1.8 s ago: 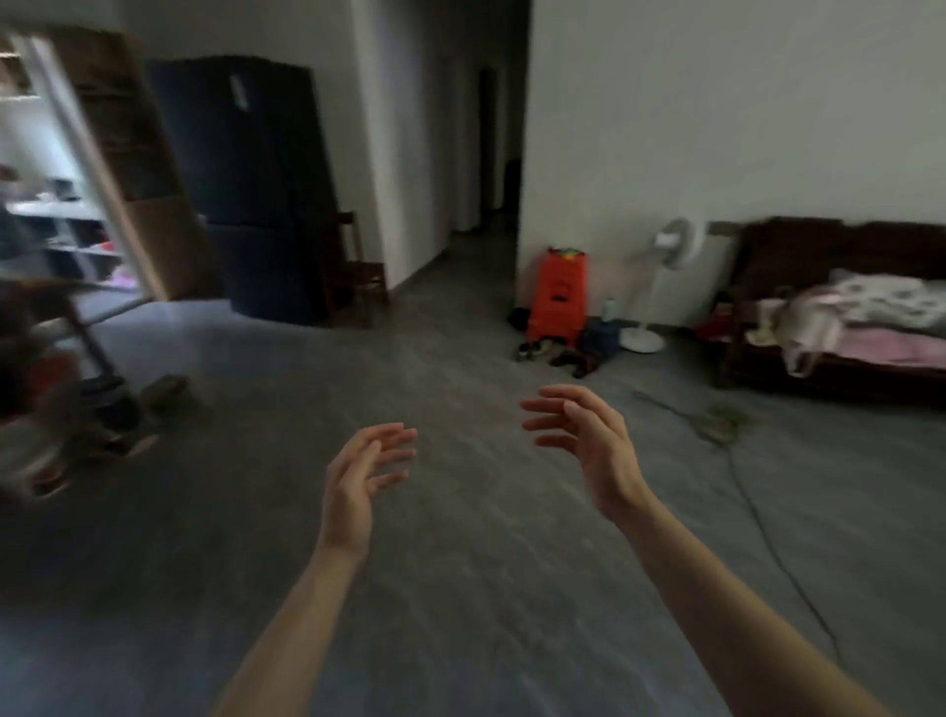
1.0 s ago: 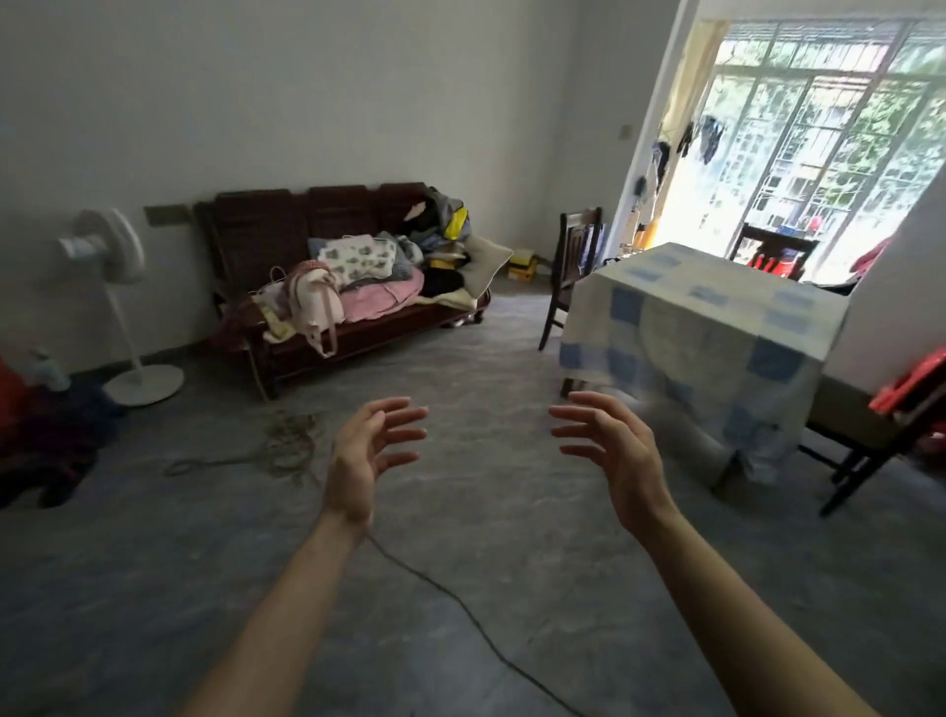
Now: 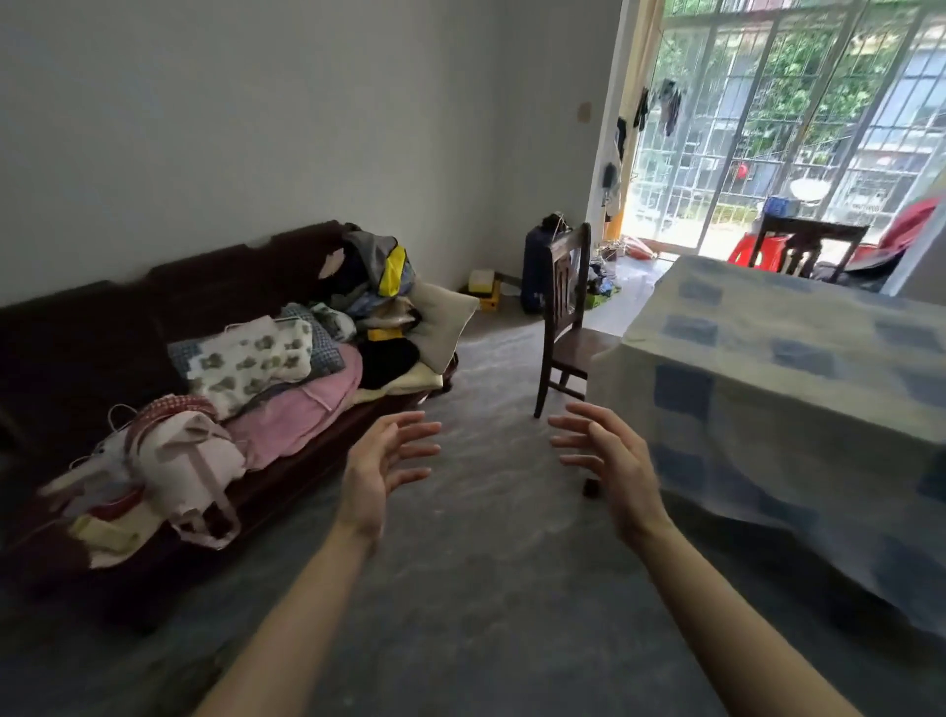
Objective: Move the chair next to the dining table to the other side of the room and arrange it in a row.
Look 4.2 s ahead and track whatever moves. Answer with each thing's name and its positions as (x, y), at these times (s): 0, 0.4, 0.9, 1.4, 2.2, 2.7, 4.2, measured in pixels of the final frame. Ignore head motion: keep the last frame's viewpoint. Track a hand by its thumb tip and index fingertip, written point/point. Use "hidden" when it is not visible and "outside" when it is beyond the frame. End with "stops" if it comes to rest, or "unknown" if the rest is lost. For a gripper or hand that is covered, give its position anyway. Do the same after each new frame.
dark wooden dining chair: (569, 333) (569, 333) (569, 333) (569, 333) (569, 333) (569, 333) (544, 334)
left hand: (393, 424)/(424, 421) (413, 258)/(432, 262) (446, 198)/(459, 199) (482, 190)/(493, 193) (563, 188)/(573, 193) (599, 201)/(605, 204) (597, 225)/(594, 227)
right hand: (588, 426)/(566, 409) (541, 278)/(529, 269) (534, 212)/(531, 205) (547, 207)/(546, 201) (584, 208)/(591, 209) (587, 223)/(597, 225) (518, 244)/(519, 239)

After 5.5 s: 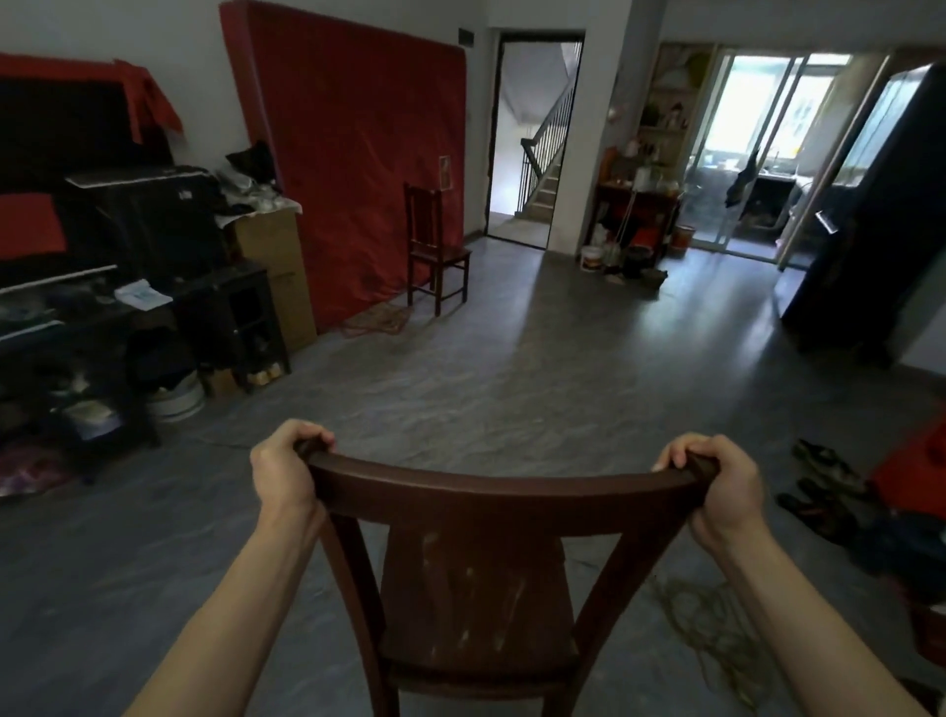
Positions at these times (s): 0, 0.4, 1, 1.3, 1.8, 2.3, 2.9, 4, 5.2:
dark wooden dining chair: (480, 577) (459, 368) (429, 251) (435, 230) (445, 202) (459, 183) (484, 186) (467, 197) (469, 172)
left hand: (317, 433)/(323, 437) (369, 275)/(374, 274) (381, 197)/(382, 194) (397, 185)/(398, 184) (421, 170)/(422, 171) (447, 161)/(447, 160) (468, 174)/(470, 171) (451, 191)/(453, 192) (498, 158)/(506, 160)
right hand: (694, 446)/(679, 465) (577, 291)/(567, 295) (510, 210)/(497, 208) (503, 201)/(492, 200) (501, 184)/(492, 181) (510, 176)/(500, 172) (519, 182)/(515, 185) (503, 205)/(498, 204) (507, 161)/(514, 161)

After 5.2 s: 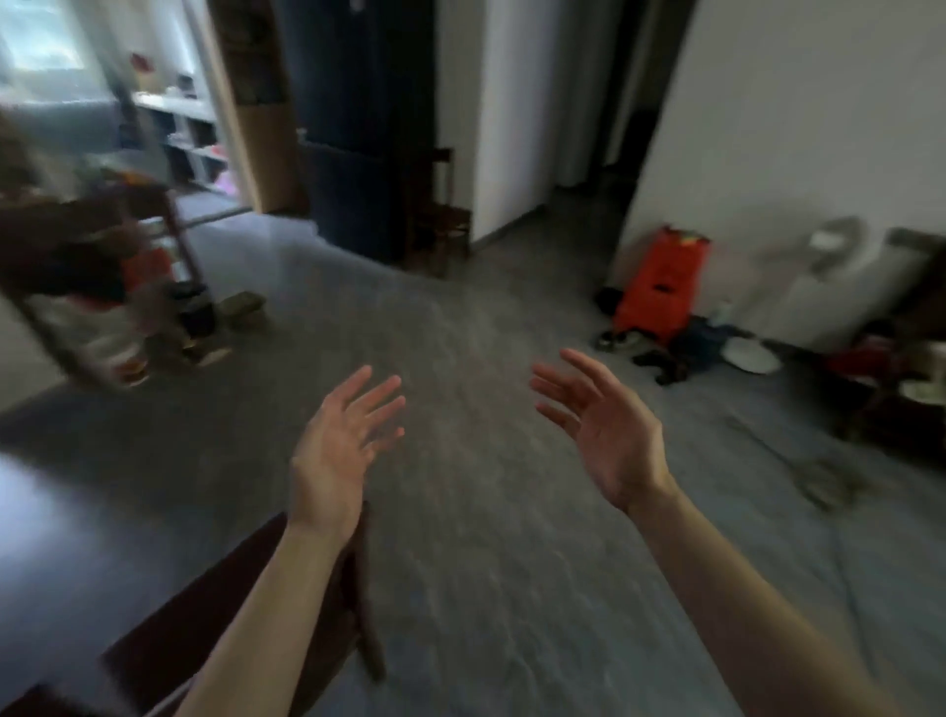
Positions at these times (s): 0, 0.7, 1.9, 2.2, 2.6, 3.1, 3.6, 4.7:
left hand: (331, 400)/(370, 376) outside unknown

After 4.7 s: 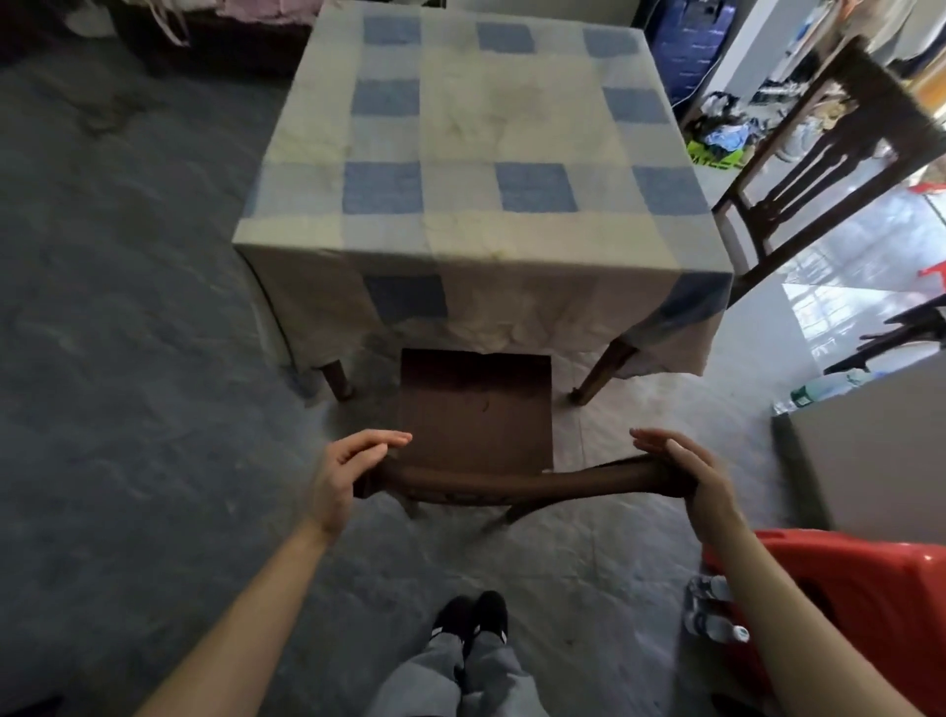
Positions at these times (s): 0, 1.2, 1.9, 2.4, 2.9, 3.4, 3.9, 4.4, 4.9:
dark wooden dining chair: (476, 451) (271, 517) outside outside outside outside outside outside outside
left hand: (385, 446)/(405, 448) outside outside unknown
right hand: (664, 445)/(639, 436) (276, 300)/(262, 335) outside outside outside outside outside outside outside

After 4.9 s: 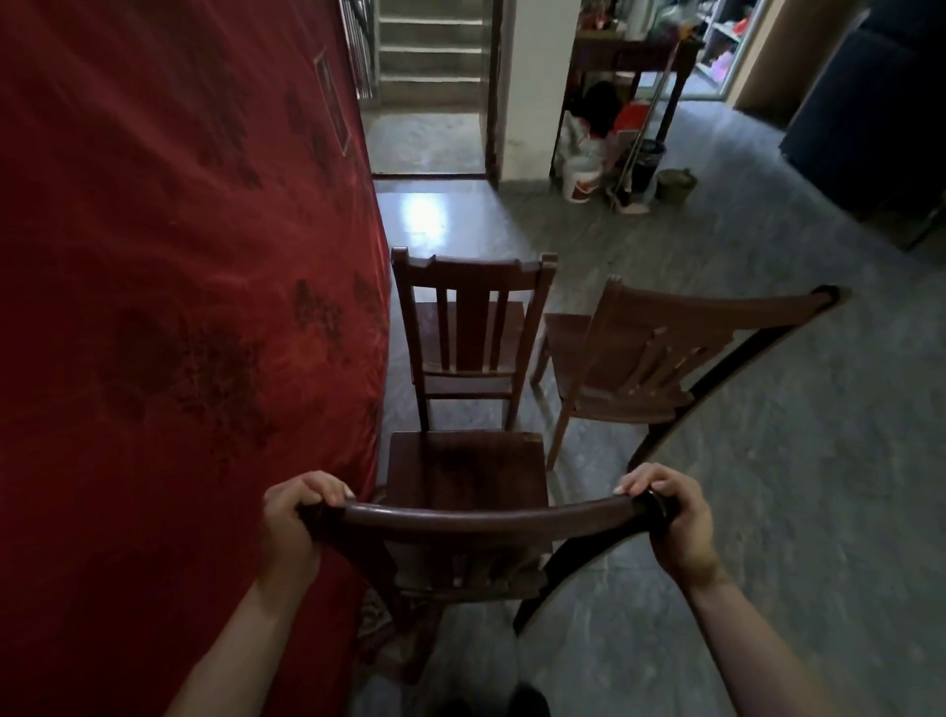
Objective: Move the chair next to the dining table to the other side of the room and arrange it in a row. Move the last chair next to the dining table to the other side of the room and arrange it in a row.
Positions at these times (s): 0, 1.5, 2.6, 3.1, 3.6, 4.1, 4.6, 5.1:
left hand: (323, 494)/(337, 503) outside unknown

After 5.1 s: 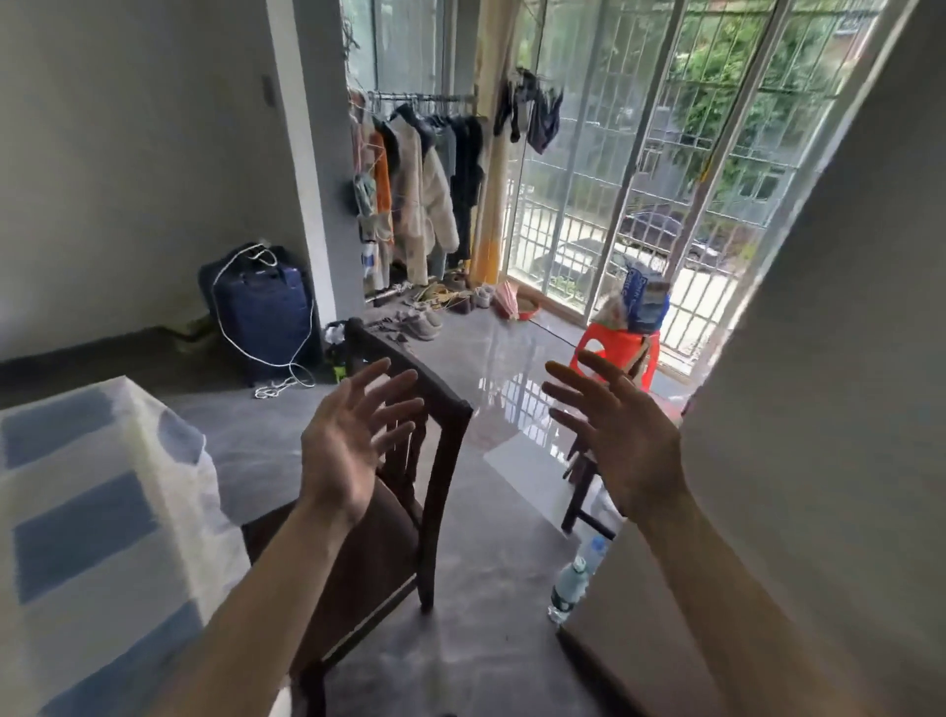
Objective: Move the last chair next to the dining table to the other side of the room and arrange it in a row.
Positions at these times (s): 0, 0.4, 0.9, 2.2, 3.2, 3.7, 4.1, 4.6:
dark wooden dining chair: (377, 525) (377, 525) (377, 525) (354, 560) (330, 395) (233, 371) (116, 396) outside
left hand: (350, 378)/(392, 362) (347, 301)/(369, 292) (287, 319)/(295, 311) (446, 422)/(443, 410) (243, 286)/(265, 272) (117, 236)/(140, 224) outside outside
right hand: (618, 374)/(575, 356) (476, 260)/(455, 261) (354, 264)/(335, 271) (346, 333)/(354, 342) (334, 200)/(337, 206) (225, 171)/(228, 173) (59, 169)/(66, 176) outside

